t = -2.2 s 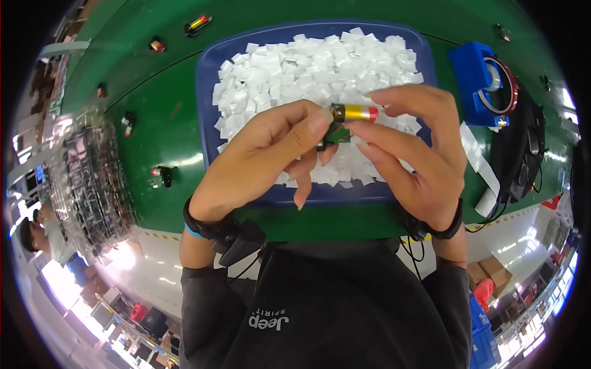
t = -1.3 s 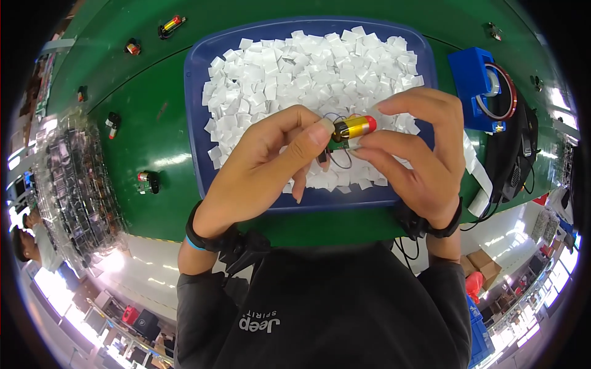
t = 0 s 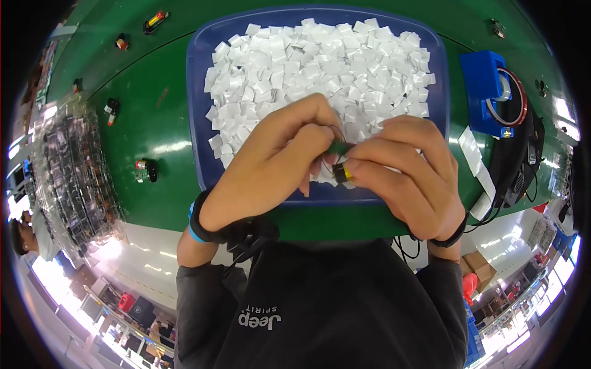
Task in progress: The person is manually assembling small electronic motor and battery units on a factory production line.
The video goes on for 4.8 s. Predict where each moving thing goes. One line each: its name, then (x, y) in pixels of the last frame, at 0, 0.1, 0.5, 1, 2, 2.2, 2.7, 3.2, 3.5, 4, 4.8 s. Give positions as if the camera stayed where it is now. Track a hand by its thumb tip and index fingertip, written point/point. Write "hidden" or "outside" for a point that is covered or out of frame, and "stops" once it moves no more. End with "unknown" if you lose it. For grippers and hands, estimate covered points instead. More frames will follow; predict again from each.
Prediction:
battery and circuit board unit with red tip: (342, 161) (330, 176) (340, 155) (342, 145) (431, 142) (419, 147) (395, 181) (357, 172) (351, 178) (369, 164) (129, 32)
left hand: (327, 112)/(338, 140) (331, 120)/(335, 150) (339, 139)/(353, 130) (347, 166)/(355, 135) (341, 153)/(344, 108) (341, 152)/(345, 111) (349, 186)/(357, 155) (335, 172)/(343, 151) (328, 178)/(339, 153) (358, 159)/(358, 147) (120, 148)/(118, 122)
right hand: (361, 178)/(362, 157) (357, 186)/(357, 166) (366, 170)/(374, 145) (369, 152)/(381, 131) (364, 164)/(371, 139) (362, 164)/(369, 138) (361, 178)/(371, 154) (354, 183)/(351, 146) (348, 196)/(341, 155) (362, 173)/(353, 135) (362, 157)/(358, 122)

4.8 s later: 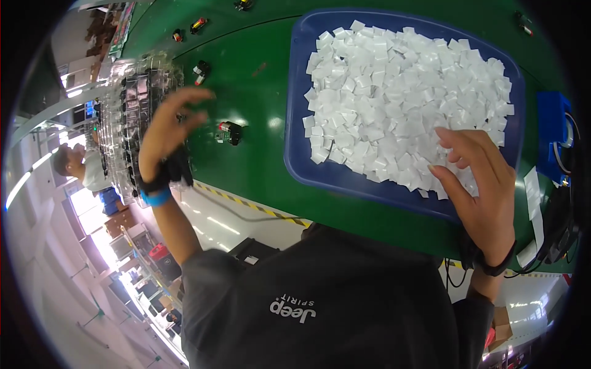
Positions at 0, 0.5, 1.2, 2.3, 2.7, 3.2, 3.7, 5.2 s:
battery and circuit board unit with red tip: (229, 133) (350, 109) (451, 124) (442, 121) (442, 121) (445, 123) (451, 139) (444, 164)
left hand: (203, 111)/(204, 86) (323, 100)/(334, 121) (437, 137)/(434, 95) (423, 145)/(424, 109) (429, 148)/(431, 100) (422, 146)/(426, 113) (427, 161)/(435, 129) (420, 165)/(431, 150)
right hand: (438, 170)/(442, 135) (429, 186)/(441, 133) (453, 159)/(469, 109) (453, 153)/(470, 145) (458, 148)/(467, 140) (486, 126)/(496, 115) (457, 158)/(470, 150) (444, 169)/(461, 156)

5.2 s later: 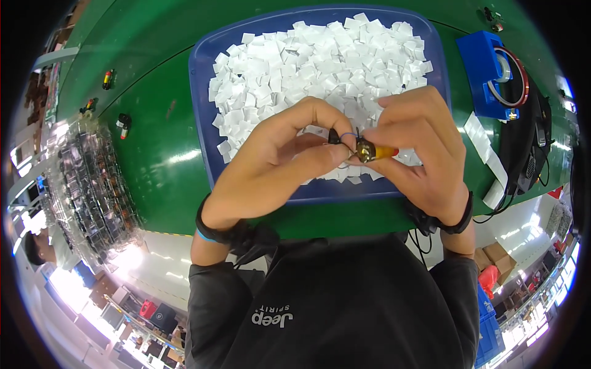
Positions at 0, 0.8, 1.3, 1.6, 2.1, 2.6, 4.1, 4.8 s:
battery and circuit board unit with red tip: (360, 146) (343, 140) (341, 132) (340, 121) (338, 129) outside (152, 34) (152, 34)
battery and circuit board unit with red tip: hidden hidden hidden hidden hidden outside (324, 117) (335, 118)
left hand: (335, 155)/(344, 137) (339, 152)/(358, 121) (345, 151)/(347, 114) (338, 140)/(335, 95) (329, 143)/(332, 104) outside (312, 137)/(331, 96) (333, 132)/(335, 113)
right hand: (367, 149)/(377, 131) (366, 158)/(371, 148) (358, 143)/(369, 129) (371, 155)/(381, 132) (366, 143)/(363, 130) (364, 136)/(366, 105) (350, 147)/(357, 135) (374, 146)/(383, 138)

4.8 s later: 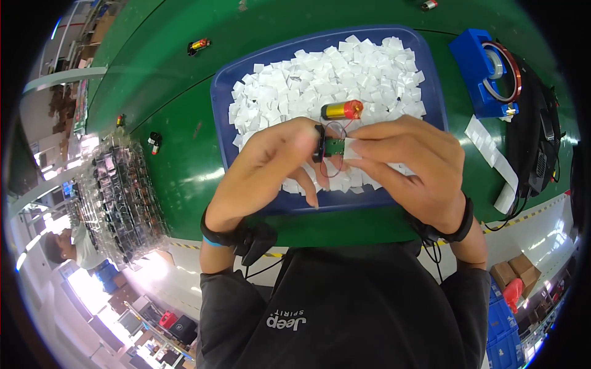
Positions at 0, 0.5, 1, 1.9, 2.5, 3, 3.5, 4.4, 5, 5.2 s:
battery and circuit board unit with red tip: (336, 135) (338, 127) (339, 144) (336, 138) (325, 141) (328, 138) (330, 161) (334, 171) (325, 141) (249, 35)
left hand: (322, 145)/(326, 130) (329, 148)/(326, 123) (326, 149)/(326, 132) (337, 164)/(333, 125) (332, 161)/(324, 121) (331, 155)/(321, 120) (331, 173)/(337, 150) (338, 184)/(344, 168) (321, 127)/(319, 128) (254, 27)/(249, 34)
right hand: (362, 156)/(365, 147) (387, 108)/(390, 87) (360, 158)/(361, 137) (363, 157)/(363, 139) (351, 164)/(352, 131) (353, 151)/(351, 134) (352, 176)/(355, 147) (358, 185)/(337, 159) (350, 180)/(333, 138) (355, 161)/(342, 119)

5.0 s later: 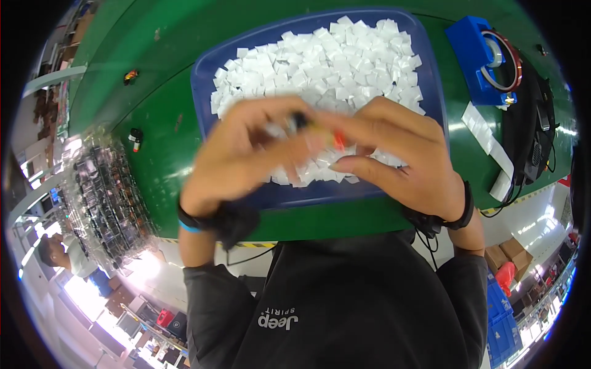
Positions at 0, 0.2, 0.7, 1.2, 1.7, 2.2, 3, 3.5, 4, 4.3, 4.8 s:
battery and circuit board unit with red tip: (319, 131) (229, 20) (181, 42) (138, 71) stops
battery and circuit board unit with red tip: hidden outside outside (332, 116) (326, 123) (352, 126) (349, 139) (322, 152) (319, 145) (325, 139) (326, 133)
left hand: (313, 115)/(310, 116) (236, 11)/(230, 19) (275, 1)/outside (298, 129)/(306, 125) (284, 144)/(291, 146) (321, 159)/(319, 138) (328, 149)/(330, 140) (315, 118)/(338, 107) (327, 155)/(344, 120) (331, 150)/(343, 114) (338, 154)/(340, 111)
right hand: (346, 172)/(327, 127) (350, 151)/(336, 106) (355, 136)/(348, 104) (348, 137)/(352, 123) (372, 107)/(371, 93) (360, 123)/(350, 96) (361, 150)/(363, 118) (350, 167)/(356, 153) (354, 156)/(352, 143) (359, 148)/(357, 136) (358, 143)/(365, 125)

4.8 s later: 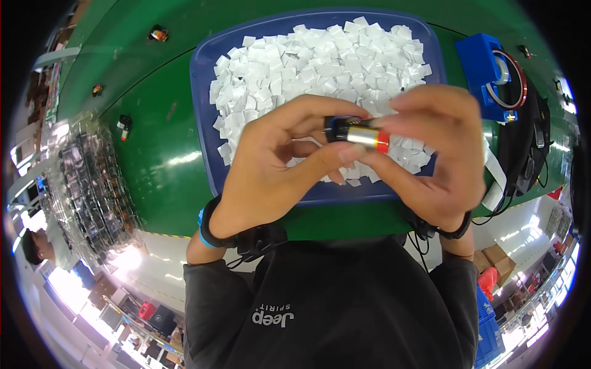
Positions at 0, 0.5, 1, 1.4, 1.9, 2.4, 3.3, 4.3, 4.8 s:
battery and circuit board unit with red tip: (356, 134) (361, 136) (316, 49) (166, 45) stops
battery and circuit board unit with red tip: (125, 126) (125, 126) (125, 126) (125, 126) (150, 106) (362, 126) (342, 106) (344, 121) (349, 132)
left hand: (353, 155)/(357, 112) (351, 158)/(356, 108) (313, 57)/(312, 43) (138, 61)/(138, 47) (143, 105)/(147, 88) (335, 131)/(344, 93) (328, 137)/(330, 92) (334, 142)/(320, 91) (343, 152)/(352, 114)
right hand: (374, 147)/(388, 130) (369, 163)/(384, 139) (373, 143)/(371, 118) (370, 147)/(372, 109) (358, 161)/(356, 123) (371, 134)/(371, 93) (368, 137)/(375, 124) (374, 142)/(375, 112) (381, 141)/(380, 131)

